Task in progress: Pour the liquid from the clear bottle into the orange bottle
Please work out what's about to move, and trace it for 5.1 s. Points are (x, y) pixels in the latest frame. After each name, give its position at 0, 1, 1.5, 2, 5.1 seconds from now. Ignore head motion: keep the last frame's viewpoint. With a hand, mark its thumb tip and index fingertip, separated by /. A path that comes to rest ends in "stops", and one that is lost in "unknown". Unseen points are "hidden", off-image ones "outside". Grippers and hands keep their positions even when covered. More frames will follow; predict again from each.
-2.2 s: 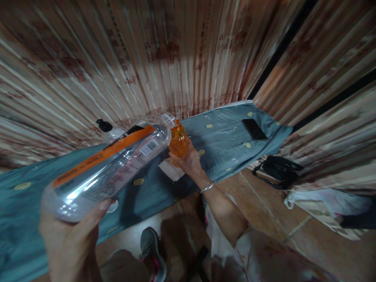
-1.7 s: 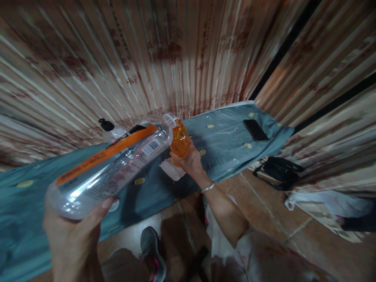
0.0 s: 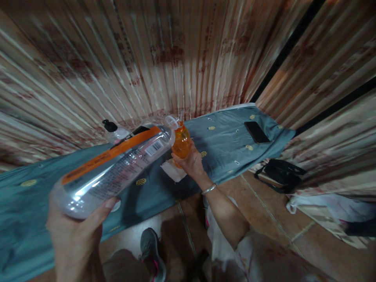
left hand: (121, 193)/(96, 179) (120, 191)/(91, 173) unknown
right hand: (170, 154)/(177, 141) (172, 155)/(178, 141) (172, 155)/(179, 141) (172, 155)/(178, 141) (175, 154)/(186, 140)

